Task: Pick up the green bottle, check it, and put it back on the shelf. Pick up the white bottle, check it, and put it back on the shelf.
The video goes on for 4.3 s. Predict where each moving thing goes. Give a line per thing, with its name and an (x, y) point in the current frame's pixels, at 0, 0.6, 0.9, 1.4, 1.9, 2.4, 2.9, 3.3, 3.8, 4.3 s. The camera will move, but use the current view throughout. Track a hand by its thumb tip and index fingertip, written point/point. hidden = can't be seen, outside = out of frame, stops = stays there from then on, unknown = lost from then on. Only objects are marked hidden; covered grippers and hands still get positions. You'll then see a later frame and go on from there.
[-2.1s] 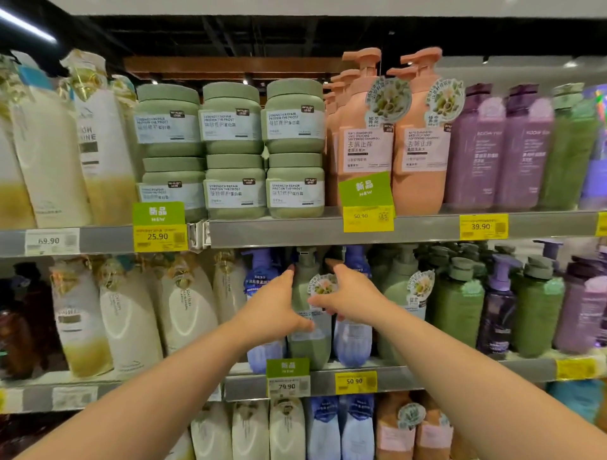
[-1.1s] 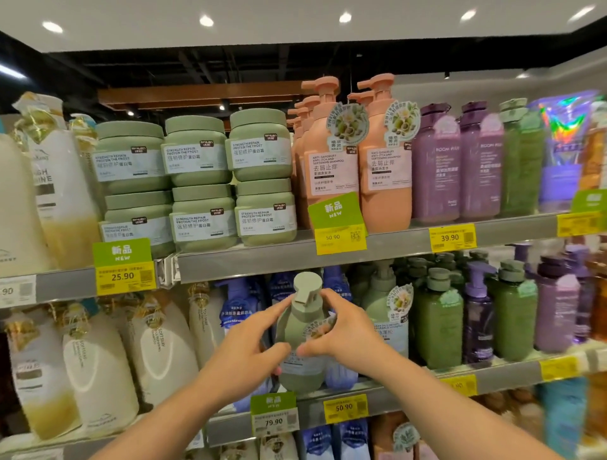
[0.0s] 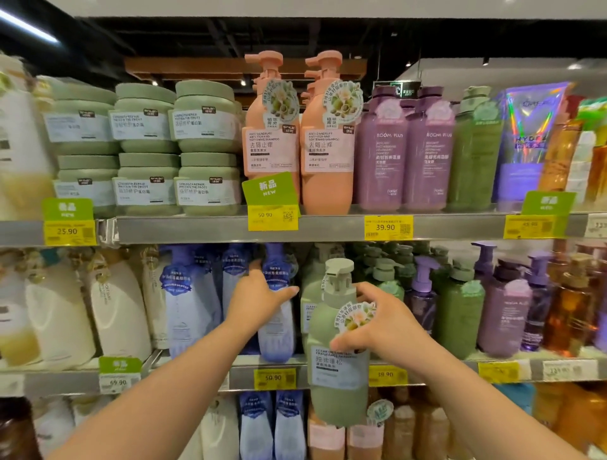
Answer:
pale green pump bottle with round tag: (339, 349) (291, 330) (267, 320) (263, 300) (266, 309) (264, 310) (254, 305) stops
blue pump bottle: (277, 308) (232, 310) (226, 312) (229, 310) (228, 309) (225, 311) (218, 317) stops
left hand: (297, 287)/(262, 266) (247, 289)/(218, 277) (241, 289)/(210, 275) (245, 291)/(214, 274) (240, 292)/(214, 275) (229, 294)/(214, 276) (179, 320)/(182, 295) (98, 330)/(102, 308) (3, 307)/(13, 284) outside
right hand: (327, 350)/(337, 295) (279, 334)/(294, 282) (250, 321)/(274, 274) (255, 312)/(267, 266) (252, 304)/(289, 263) (253, 300)/(289, 277) (198, 274)/(225, 266) (93, 286)/(112, 283) outside/(18, 262) outside/(14, 137)

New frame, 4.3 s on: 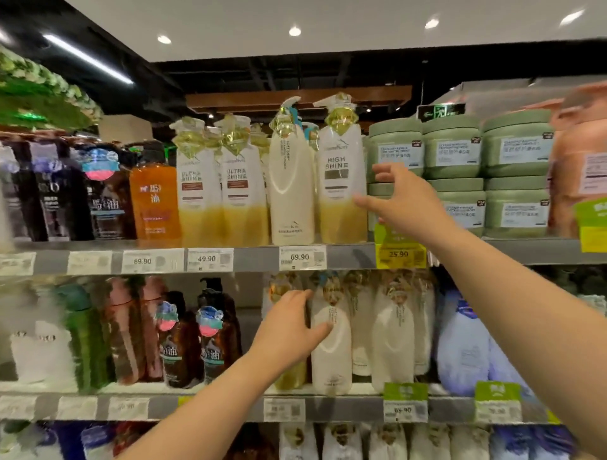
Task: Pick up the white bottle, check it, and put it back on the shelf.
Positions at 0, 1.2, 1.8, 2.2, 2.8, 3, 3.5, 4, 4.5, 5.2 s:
white and gold High Shine bottle: (341, 175) (347, 167) (409, 195) (459, 240) (385, 316) (374, 322) (357, 328) (334, 336) stops
white pump bottle with blue collar: (332, 339) (332, 338) (333, 349) (331, 324) (343, 158) (341, 156) (341, 171) stops
left hand: (333, 318)/(312, 281) (348, 323)/(325, 299) (354, 342)/(331, 317) (357, 310)/(338, 276) (367, 116)/(346, 112) (362, 117)/(345, 112) (364, 132)/(348, 131) (355, 140)/(336, 141) (353, 138)/(335, 145) (362, 260)/(359, 229)
right hand: (350, 197)/(370, 168) (330, 205)/(355, 168) (387, 251)/(409, 203) (441, 284)/(456, 242) (383, 354)/(389, 296) (375, 363)/(378, 306) (356, 363)/(361, 312) (332, 368)/(338, 324) (326, 355)/(343, 332) (331, 352)/(344, 336)

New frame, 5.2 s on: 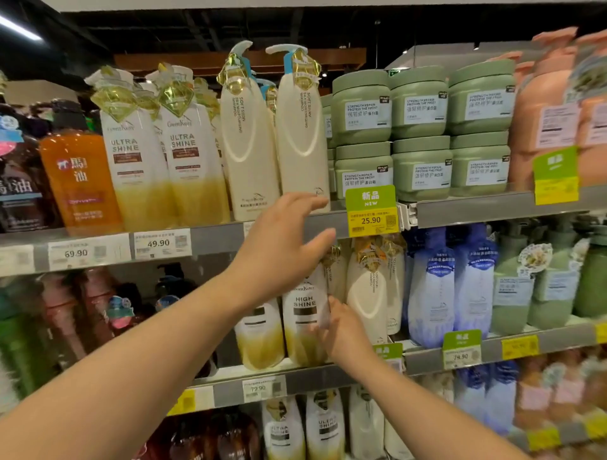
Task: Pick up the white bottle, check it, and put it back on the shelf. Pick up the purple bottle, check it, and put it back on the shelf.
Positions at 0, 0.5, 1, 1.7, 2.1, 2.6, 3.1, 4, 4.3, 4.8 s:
left hand: (336, 229)/(330, 195) (358, 299)/(354, 282) (458, 329)/(448, 315) outside outside outside outside outside outside outside
right hand: (308, 325)/(320, 307) (361, 332)/(363, 324) (488, 360)/(478, 352) outside outside outside outside outside outside outside

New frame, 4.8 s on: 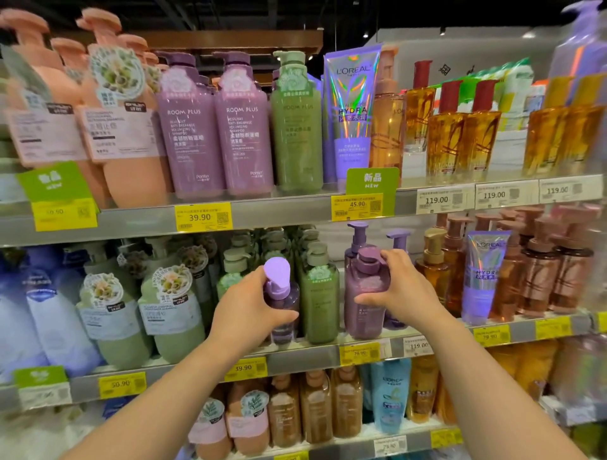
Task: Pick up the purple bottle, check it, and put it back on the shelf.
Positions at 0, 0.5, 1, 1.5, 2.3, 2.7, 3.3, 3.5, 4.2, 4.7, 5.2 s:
small dark purple pump bottle: (282, 305) (365, 291) (379, 290) (376, 289) (372, 285) stops
mauve shampoo bottle: (366, 296) (404, 290) (458, 285) (445, 281) (433, 205) (408, 146) (364, 93) (332, 86) (299, 131) stops
translucent green shampoo bottle: (297, 126) (297, 126) (297, 126) (297, 126) (297, 126) (299, 136) (284, 87) (262, 98) (273, 282) (281, 286) (280, 293)
left hand: (300, 314)/(280, 281) (385, 296)/(358, 256) (395, 282)/(365, 262) (387, 286)/(364, 267) (334, 86)/(287, 68) (334, 110)/(276, 85) (322, 57)/(252, 6) (307, 74)/(227, 7) (305, 277)/(256, 227) (308, 280)/(261, 244) (305, 277)/(256, 259)
right hand: (353, 298)/(375, 254) (393, 307)/(416, 257) (470, 287)/(464, 237) (446, 273)/(447, 227) (450, 183)/(430, 127) (402, 106)/(413, 54) (351, 42)/(378, 2) (315, 43)/(345, 4) (273, 98)/(298, 96) (307, 118)/(310, 92) (320, 278)/(330, 247)

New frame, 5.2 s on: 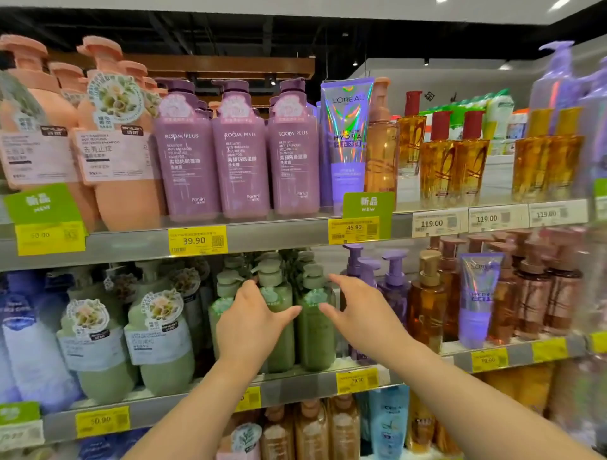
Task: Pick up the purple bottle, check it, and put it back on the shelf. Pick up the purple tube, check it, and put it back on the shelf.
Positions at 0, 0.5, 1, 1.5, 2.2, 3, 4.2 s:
purple holographic L'Oreal tube: hidden hidden hidden hidden (484, 297) (547, 239) (491, 71)
peach translucent pump bottle: (381, 144) (381, 144) (381, 144) (381, 144) (381, 144) (381, 144) (385, 159)
left hand: (302, 301)/(251, 282) (303, 310)/(260, 301) (294, 310)/(258, 302) (331, 343)/(323, 314) (499, 298)/(470, 265) (544, 235)/(533, 223) (410, 149)/(396, 108)
right hand: (318, 302)/(327, 270) (309, 310)/(333, 298) (313, 315)/(330, 285) (364, 313)/(361, 323) (491, 263)/(490, 255) (561, 175)/(569, 176) outside

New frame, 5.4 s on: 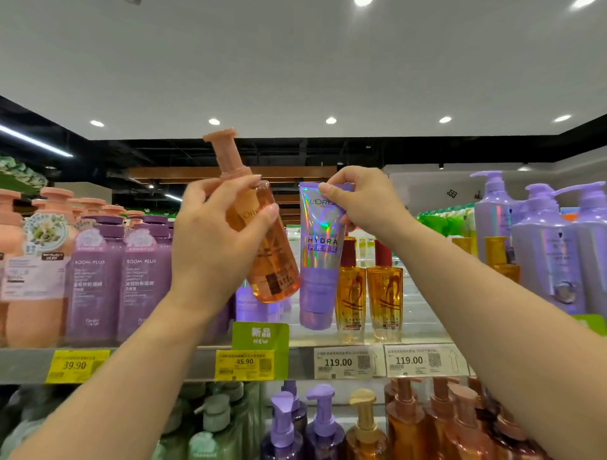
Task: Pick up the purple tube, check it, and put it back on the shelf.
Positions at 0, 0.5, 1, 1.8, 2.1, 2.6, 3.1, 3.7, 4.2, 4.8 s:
purple holographic L'Oreal tube: (322, 253) (305, 269) (298, 263) stops
peach translucent pump bottle: (258, 226) (268, 274) (347, 347) (450, 447) (453, 458) (429, 458) outside stops
left hand: (270, 206)/(255, 174) (289, 251)/(281, 214) (377, 337)/(365, 289) outside/(476, 439) outside/(476, 446) outside/(444, 431) outside/(449, 436) outside/(372, 448) (382, 407)/(375, 400) (422, 429)/(419, 428)
right hand: (321, 182)/(328, 191) (293, 210)/(298, 215) (322, 200)/(318, 184) (519, 424)/(532, 430) (507, 430)/(515, 431) (506, 451)/(513, 453) outside/(481, 459) outside (398, 402)/(399, 401) (460, 445)/(459, 446)

